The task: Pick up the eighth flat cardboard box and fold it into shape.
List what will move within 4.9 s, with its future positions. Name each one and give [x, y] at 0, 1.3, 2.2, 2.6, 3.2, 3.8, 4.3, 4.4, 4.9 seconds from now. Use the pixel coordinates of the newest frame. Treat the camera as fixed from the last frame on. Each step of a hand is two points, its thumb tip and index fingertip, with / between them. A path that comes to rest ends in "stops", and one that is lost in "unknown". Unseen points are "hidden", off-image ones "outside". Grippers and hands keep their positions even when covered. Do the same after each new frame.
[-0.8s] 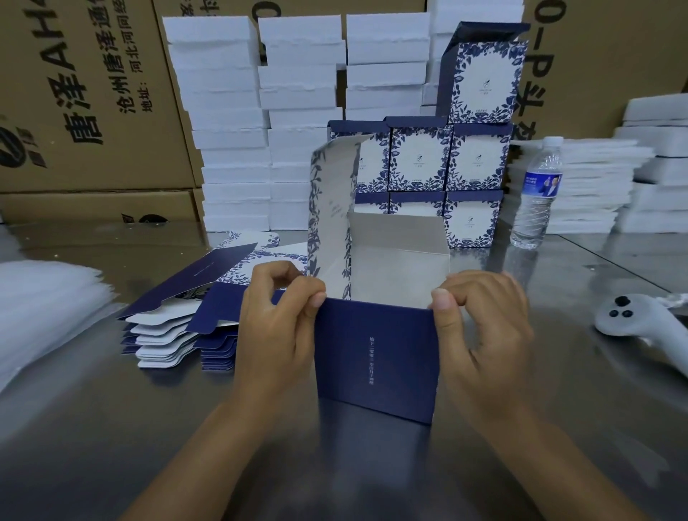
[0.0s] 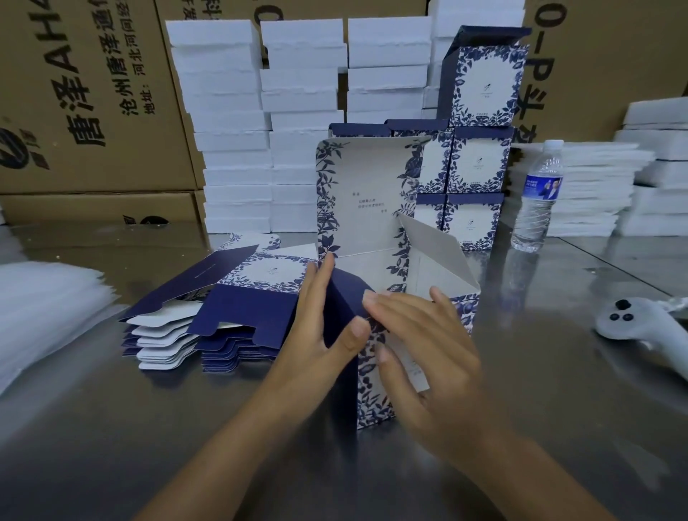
navy and white floral cardboard box: [396, 312] [394, 315] [398, 314] [398, 312] [396, 314] [405, 348] stops
left hand: [375, 336]/[340, 249] [365, 319]/[354, 282] [384, 324]/[357, 283] [386, 323]/[358, 282] [312, 226]/[295, 214] [356, 265]/[359, 262] [374, 261]/[375, 270] [375, 263]/[374, 266] [360, 254]/[361, 272]
right hand: [383, 333]/[368, 295] [421, 263]/[433, 274] [422, 277]/[451, 295] [430, 285]/[468, 301] [437, 224]/[432, 199] [415, 220]/[409, 254] [376, 255]/[381, 268] [374, 254]/[380, 268] [389, 255]/[398, 273]

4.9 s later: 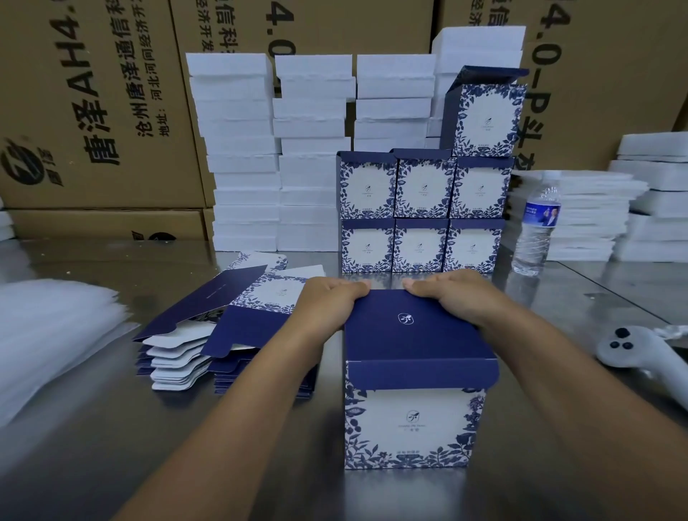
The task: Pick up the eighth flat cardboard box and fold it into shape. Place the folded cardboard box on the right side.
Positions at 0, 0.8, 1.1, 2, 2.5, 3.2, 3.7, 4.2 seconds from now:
navy and white floral cardboard box: [413, 377] [414, 378] [414, 379] [394, 348] [395, 348] [393, 347] [396, 318] hidden
left hand: [371, 282]/[372, 300] [360, 278]/[350, 305] [364, 280]/[358, 303] [393, 321]/[388, 323] [374, 321]/[386, 313] [364, 325]/[362, 318] [366, 332]/[345, 307] unknown
right hand: [399, 283]/[407, 301] [426, 276]/[418, 298] [436, 276]/[432, 309] [405, 322]/[400, 317] [427, 324]/[422, 312] [417, 344]/[426, 302] [357, 350]/[408, 277] unknown

